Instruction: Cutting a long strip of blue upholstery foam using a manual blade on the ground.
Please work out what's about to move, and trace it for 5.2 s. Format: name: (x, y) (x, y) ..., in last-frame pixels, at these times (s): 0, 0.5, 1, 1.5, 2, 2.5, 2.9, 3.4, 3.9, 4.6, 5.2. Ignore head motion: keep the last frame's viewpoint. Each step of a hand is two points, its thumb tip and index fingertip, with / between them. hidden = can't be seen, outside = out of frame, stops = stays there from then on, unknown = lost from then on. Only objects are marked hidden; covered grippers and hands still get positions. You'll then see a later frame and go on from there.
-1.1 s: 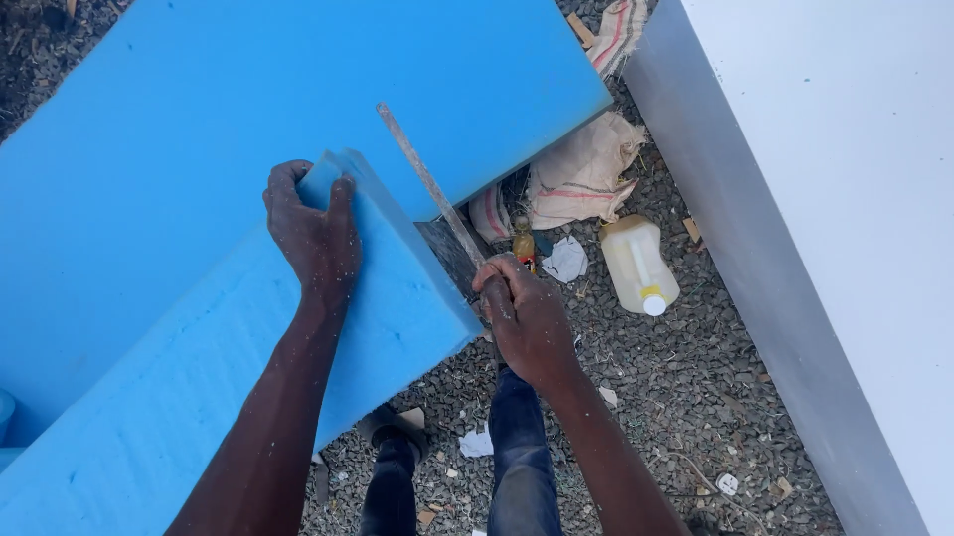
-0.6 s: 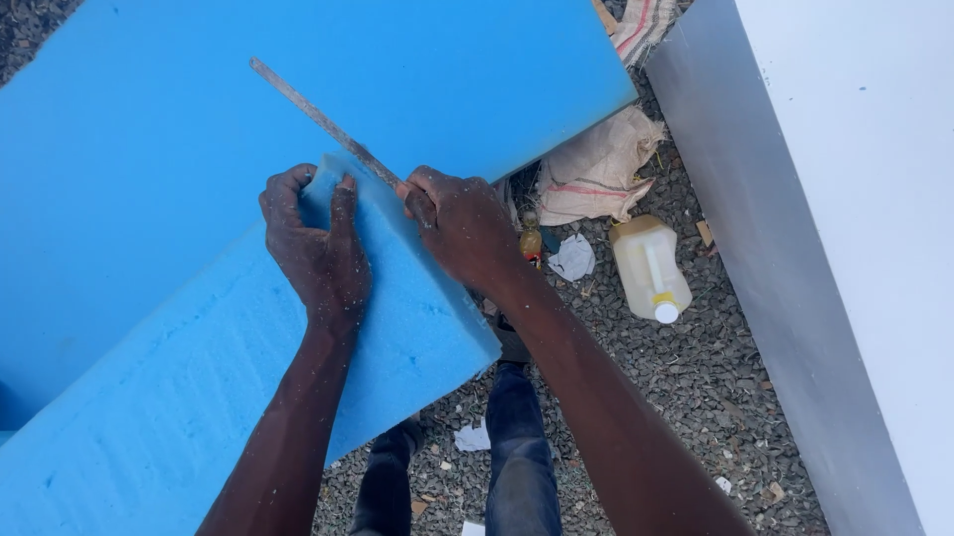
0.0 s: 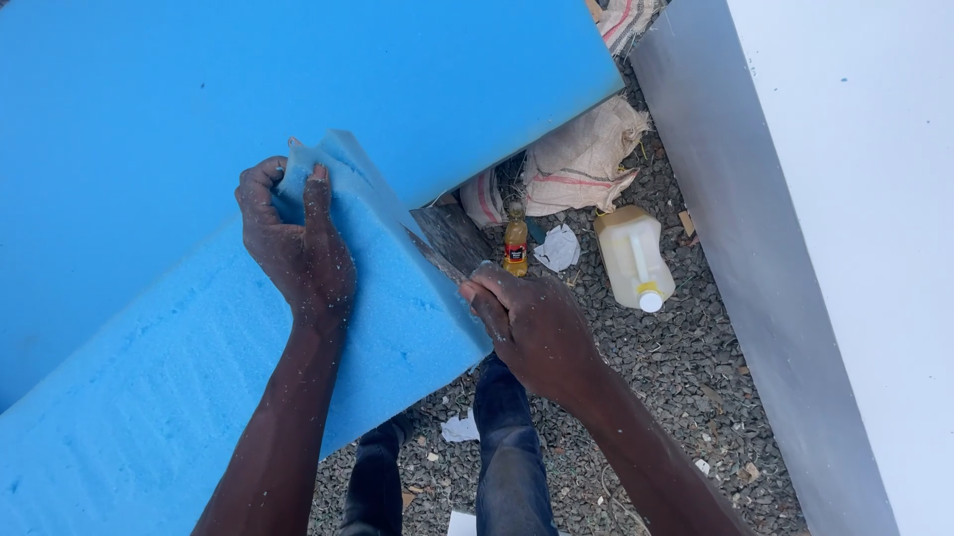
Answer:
long metal knife blade: (432, 256) (464, 316) (459, 302) (497, 363) (471, 390) (437, 387) (418, 415) (391, 423) (482, 434) (345, 133) (297, 236)
long blue foam strip: (224, 365) (235, 385) (229, 370) (232, 378) (210, 403) (183, 423) (171, 446) (180, 380) (166, 397) (127, 434) (166, 418)
left hand: (310, 166)/(295, 173) (324, 183)/(285, 183) (403, 288)/(391, 324) (393, 292)/(381, 333) (378, 294)/(355, 335) (362, 302)/(344, 344) (342, 323)/(306, 351) (316, 285)/(308, 229) (303, 286)/(293, 310) (343, 181)/(292, 238) (266, 246)/(289, 274)
right hand: (474, 285)/(464, 283) (501, 352)/(491, 346) (521, 346)/(507, 347) (528, 403)/(516, 387) (497, 437)/(492, 443) (446, 406)/(434, 391) (427, 463)/(423, 474) (394, 465)/(387, 473) outside (381, 236)/(374, 262) (368, 261)/(360, 270)

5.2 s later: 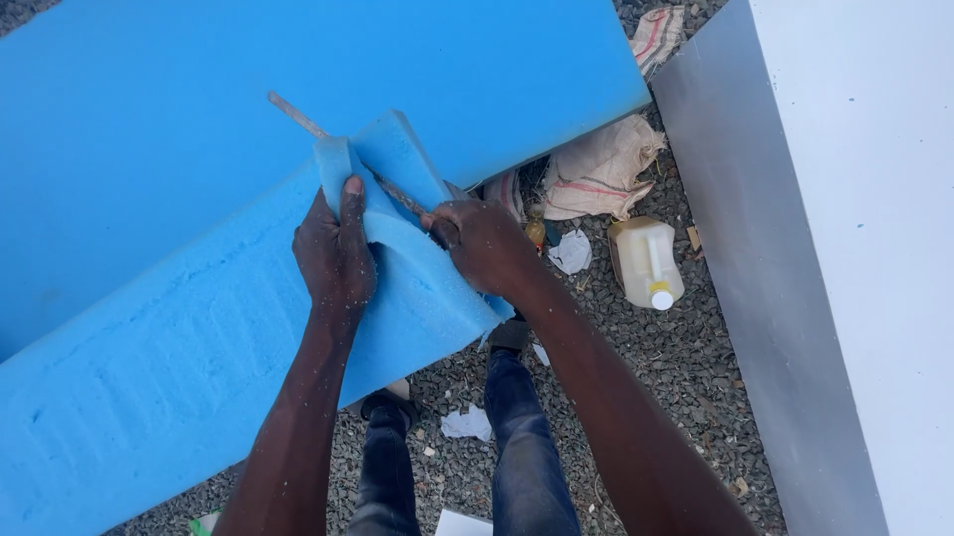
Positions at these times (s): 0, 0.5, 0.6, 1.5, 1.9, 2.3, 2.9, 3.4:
long metal knife blade: (380, 183) (295, 136) (295, 137) (415, 408) (497, 243) (201, 226) (350, 248) (343, 295)
long blue foam strip: (246, 335) (239, 342) (235, 342) (232, 344) (222, 352) (140, 405) (176, 395) (213, 385)
left hand: (352, 190)/(362, 221) (312, 198)/(321, 239) (304, 199)/(331, 217) (236, 226)/(288, 203) (235, 233)/(285, 208) (217, 293)/(247, 314) (361, 280)/(244, 297) (313, 297)/(264, 295)
right hand: (441, 212)/(428, 223) (423, 310)/(426, 268) (415, 327)/(418, 275) (408, 406)/(408, 442) (507, 392)/(502, 439) (250, 289)/(283, 312) (405, 346)/(394, 372) (389, 358)/(397, 372)

